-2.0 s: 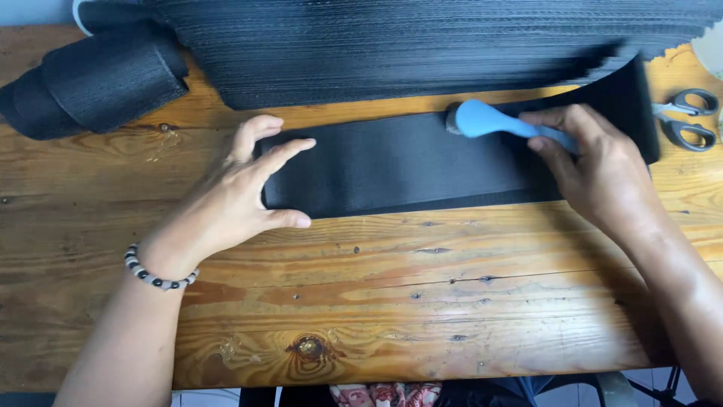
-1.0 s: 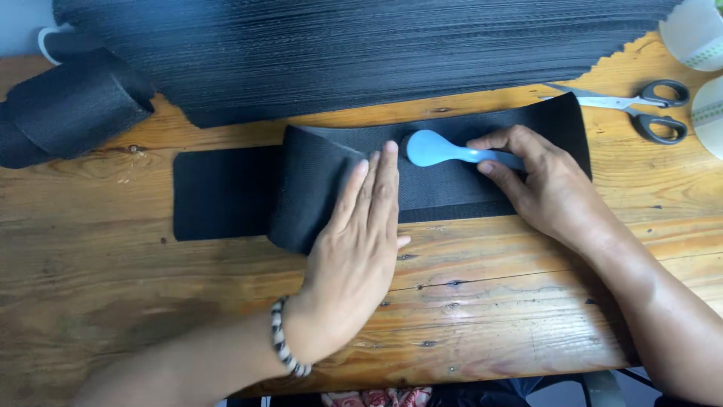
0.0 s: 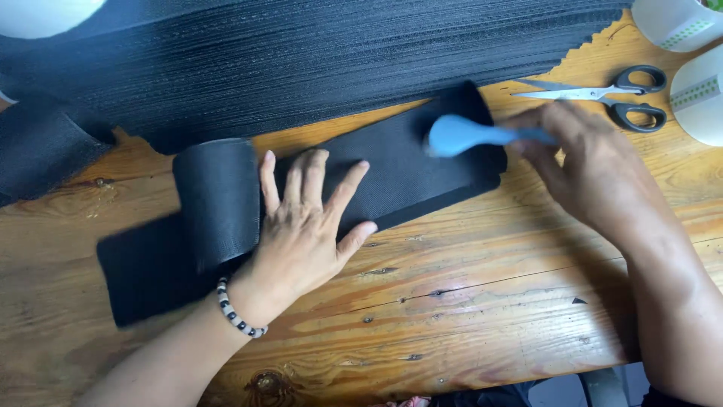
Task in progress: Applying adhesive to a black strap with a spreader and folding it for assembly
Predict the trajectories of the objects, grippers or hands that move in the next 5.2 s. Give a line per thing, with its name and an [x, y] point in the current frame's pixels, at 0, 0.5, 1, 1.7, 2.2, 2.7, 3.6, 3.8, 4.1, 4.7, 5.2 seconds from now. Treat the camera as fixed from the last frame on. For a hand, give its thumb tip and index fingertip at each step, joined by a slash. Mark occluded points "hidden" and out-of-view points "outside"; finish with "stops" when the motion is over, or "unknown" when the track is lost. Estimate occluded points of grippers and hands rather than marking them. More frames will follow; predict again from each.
light blue spreader brush: [479, 135] [460, 174] [474, 152] [533, 96] stops
plain black strap: [339, 181] [302, 196] [306, 193] [294, 196] [288, 194] [325, 198] [309, 156] [332, 151] [390, 128] [384, 138] [381, 147]
black strip with logo cutout: [254, 232] [184, 251] [184, 251] [184, 251] [184, 251] [182, 241] [268, 217] stops
left hand: [370, 226]/[361, 166] [351, 233]/[377, 185] [389, 241]/[392, 181] [386, 233]/[380, 178] [385, 232]/[379, 163] [399, 253]/[404, 189] [238, 185]/[191, 100] [183, 187]/[62, 99] [139, 191]/[121, 151] [142, 190]/[135, 157] [133, 180]/[133, 173]
right hand: [517, 150]/[508, 132] [500, 181]/[484, 167] [513, 164]/[499, 149] [568, 107]/[567, 88] [432, 199]/[426, 163] [456, 168]/[440, 143] [541, 123]/[537, 95] [571, 115]/[564, 89] [638, 90]/[632, 56] [619, 103]/[612, 81] [607, 100]/[596, 103]

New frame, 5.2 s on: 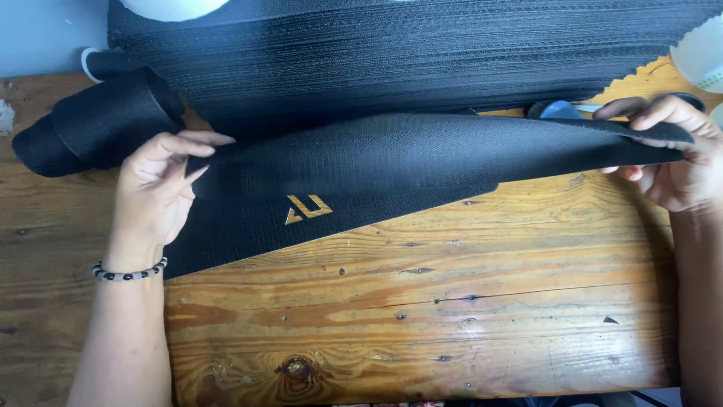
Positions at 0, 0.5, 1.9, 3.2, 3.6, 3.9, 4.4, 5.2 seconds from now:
plain black strap: [435, 150] [423, 141] [409, 156] [414, 126] [417, 143] [416, 161] [411, 162] [390, 170]
left hand: [204, 159]/[206, 153] [203, 152]/[199, 146] [219, 160]/[205, 135] [211, 185]/[191, 139] [212, 178]/[195, 140] [227, 182]/[213, 148] [233, 169]/[227, 161] [209, 221]/[204, 134]
right hand: [652, 126]/[641, 129] [623, 129]/[634, 127] [592, 156]/[601, 133] [623, 168]/[616, 95] [618, 168]/[619, 112] [601, 170]/[609, 139] [581, 157]/[585, 155] [575, 211]/[563, 128]

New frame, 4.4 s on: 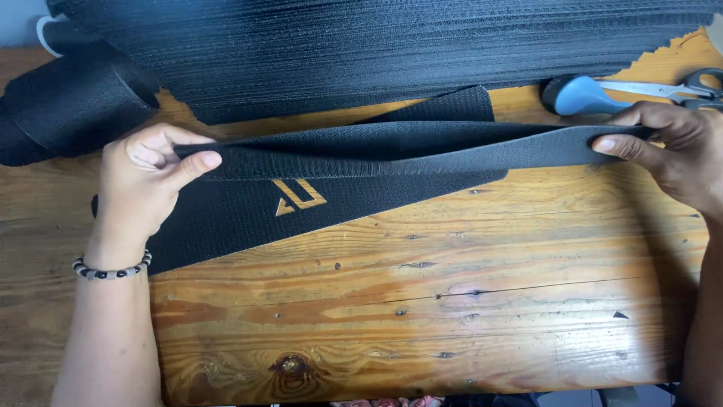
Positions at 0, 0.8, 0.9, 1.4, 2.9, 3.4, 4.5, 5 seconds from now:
plain black strap: [412, 147] [390, 158] [418, 165] [518, 201] [332, 110] [383, 130] [447, 117] [380, 180]
left hand: [217, 157]/[210, 147] [191, 216]/[181, 118] [189, 234]/[174, 110] [246, 202]/[228, 111] [132, 146]/[155, 166] [167, 149]/[163, 135] [207, 139]/[192, 121] [172, 194]/[173, 168]
right hand: [598, 141]/[603, 138] [590, 201]/[581, 109] [591, 214]/[582, 97] [571, 215]/[554, 132] [619, 123]/[623, 106] [637, 110]/[617, 113] [684, 118]/[671, 87] [583, 166]/[566, 150]

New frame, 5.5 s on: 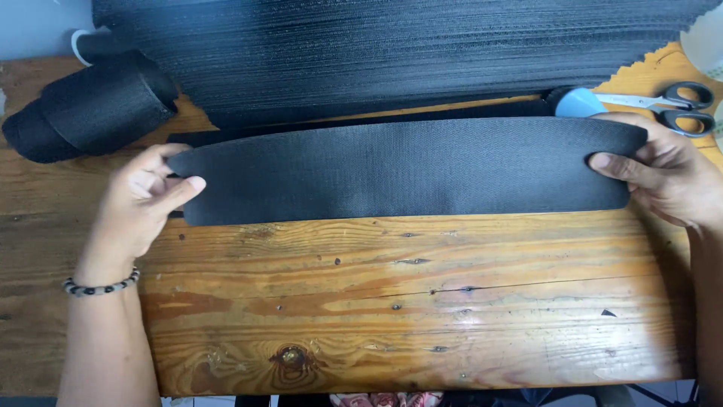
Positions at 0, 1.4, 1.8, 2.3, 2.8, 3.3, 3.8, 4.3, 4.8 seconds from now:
plain black strap: [407, 168] [407, 194] [404, 203] [412, 216] [435, 179] [418, 213] [414, 224] [415, 218] [433, 189]
left hand: [198, 181]/[191, 153] [168, 210]/[199, 193] [200, 218]/[206, 192] [214, 256]/[245, 207] [286, 255]/[316, 172] [207, 240]/[248, 223] [243, 217]/[279, 194] [306, 269]/[302, 224] [309, 223]/[302, 178]
right hand: [599, 162]/[589, 126] [613, 177]/[584, 163] [617, 185]/[580, 178] [611, 198]/[586, 180] [600, 183]/[575, 166] [608, 195]/[577, 180] [605, 199]/[575, 184] [614, 188]/[586, 173] [637, 168]/[608, 157]

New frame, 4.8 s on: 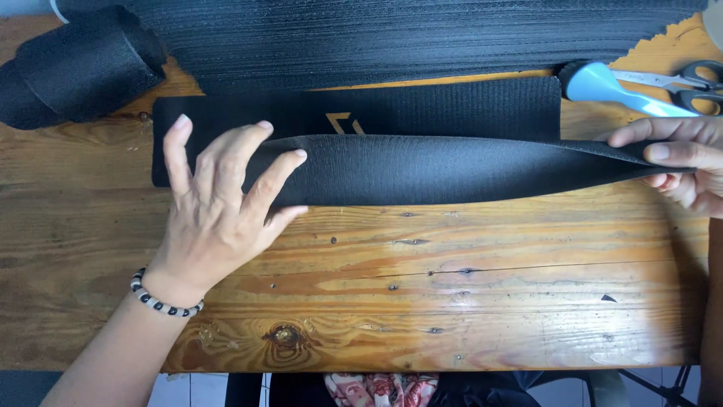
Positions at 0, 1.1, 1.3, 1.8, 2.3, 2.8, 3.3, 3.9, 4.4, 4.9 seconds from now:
plain black strap: [435, 170] [392, 153] [392, 161] [402, 172] [403, 170] [404, 167] [399, 165] [393, 204] [391, 191] [382, 166]
left hand: [305, 201]/[297, 152] [267, 149]/[268, 123] [274, 156]/[274, 138] [293, 195]/[296, 141] [303, 186]/[296, 151] [306, 183]/[291, 162] [302, 180]/[290, 172] [306, 209]/[320, 186] [317, 201]/[326, 186] [301, 178]/[310, 142]
right hand: [647, 154]/[617, 142] [461, 199]/[474, 104] [461, 197]/[482, 138] [479, 175]/[458, 138] [472, 177]/[462, 145] [473, 169]/[482, 156] [487, 157]/[487, 163] [444, 230]/[444, 177] [433, 206]/[419, 179] [486, 181]/[476, 132]

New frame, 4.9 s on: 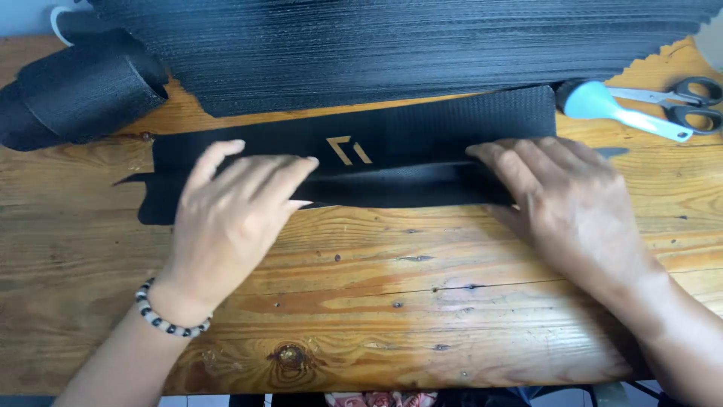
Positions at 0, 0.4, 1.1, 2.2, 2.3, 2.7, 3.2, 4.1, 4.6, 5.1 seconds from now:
plain black strap: [382, 184] [372, 180] [380, 175] [387, 167] [388, 168] [389, 173] [390, 175] [402, 157] [414, 139] [407, 145]
left hand: [302, 197]/[310, 163] [306, 183]/[300, 163] [296, 178]/[296, 157] [298, 182]/[285, 173] [298, 182]/[287, 173] [297, 186]/[284, 178] [299, 191]/[289, 169] [278, 180]/[256, 166] [259, 170]/[244, 148] [255, 166]/[239, 159]
right hand: [485, 198]/[474, 151] [459, 169]/[485, 160] [489, 171]/[505, 147] [503, 167]/[516, 156] [506, 169]/[516, 159] [510, 171]/[519, 168] [511, 167]/[515, 150] [560, 152]/[563, 136] [587, 133]/[575, 114] [588, 133]/[579, 116]

